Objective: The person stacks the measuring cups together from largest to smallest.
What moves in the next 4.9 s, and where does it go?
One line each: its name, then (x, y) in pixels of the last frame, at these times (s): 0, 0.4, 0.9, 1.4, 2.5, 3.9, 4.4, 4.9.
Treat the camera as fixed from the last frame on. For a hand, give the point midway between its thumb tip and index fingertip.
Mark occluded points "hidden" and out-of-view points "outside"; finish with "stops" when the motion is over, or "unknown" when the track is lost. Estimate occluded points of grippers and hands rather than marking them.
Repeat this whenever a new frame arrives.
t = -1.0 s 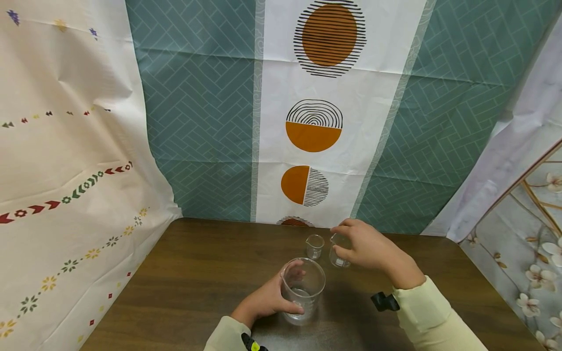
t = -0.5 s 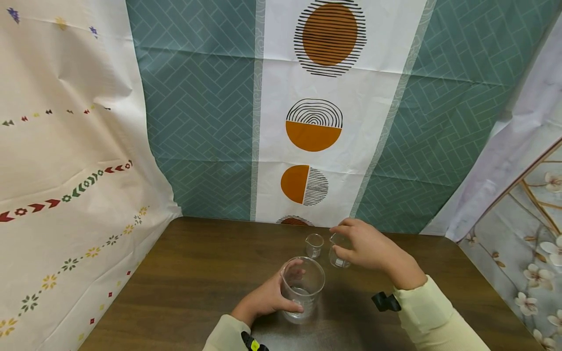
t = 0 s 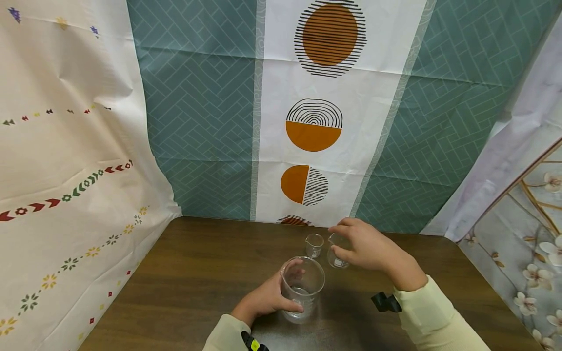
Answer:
medium clear glass measuring cup: (338, 251) (337, 252) (335, 253) (333, 253) (328, 255) (322, 257) (317, 259) (315, 260)
right hand: (329, 241) (327, 243) (325, 242) (323, 243) (315, 246) (309, 249) (306, 250) (304, 251)

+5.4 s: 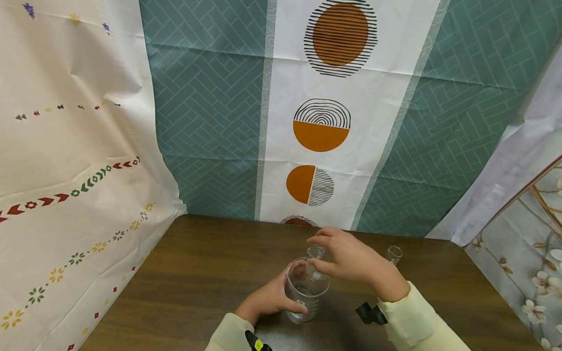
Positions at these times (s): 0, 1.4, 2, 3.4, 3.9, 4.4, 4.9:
medium clear glass measuring cup: (317, 263) (313, 268) (311, 270) (309, 276) (308, 277) stops
right hand: (307, 255) (304, 261) (300, 264) (299, 271) (298, 273) stops

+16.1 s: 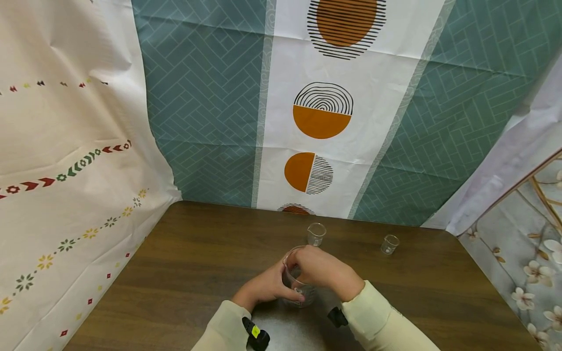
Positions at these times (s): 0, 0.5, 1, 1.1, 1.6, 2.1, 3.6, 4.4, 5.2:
right hand: (289, 283) (289, 283) (289, 281) (289, 281) (289, 280) (288, 280) (291, 273) (298, 271) (309, 251)

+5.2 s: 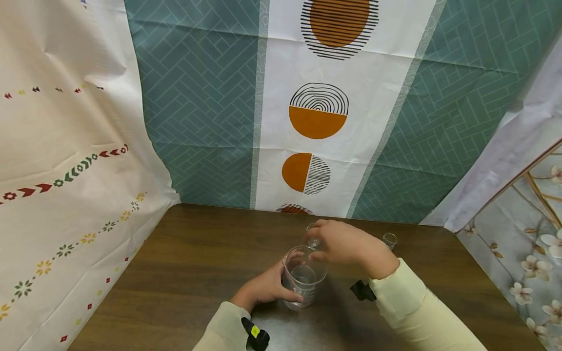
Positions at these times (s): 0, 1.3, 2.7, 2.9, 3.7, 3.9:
right hand: (307, 251) (311, 233) stops

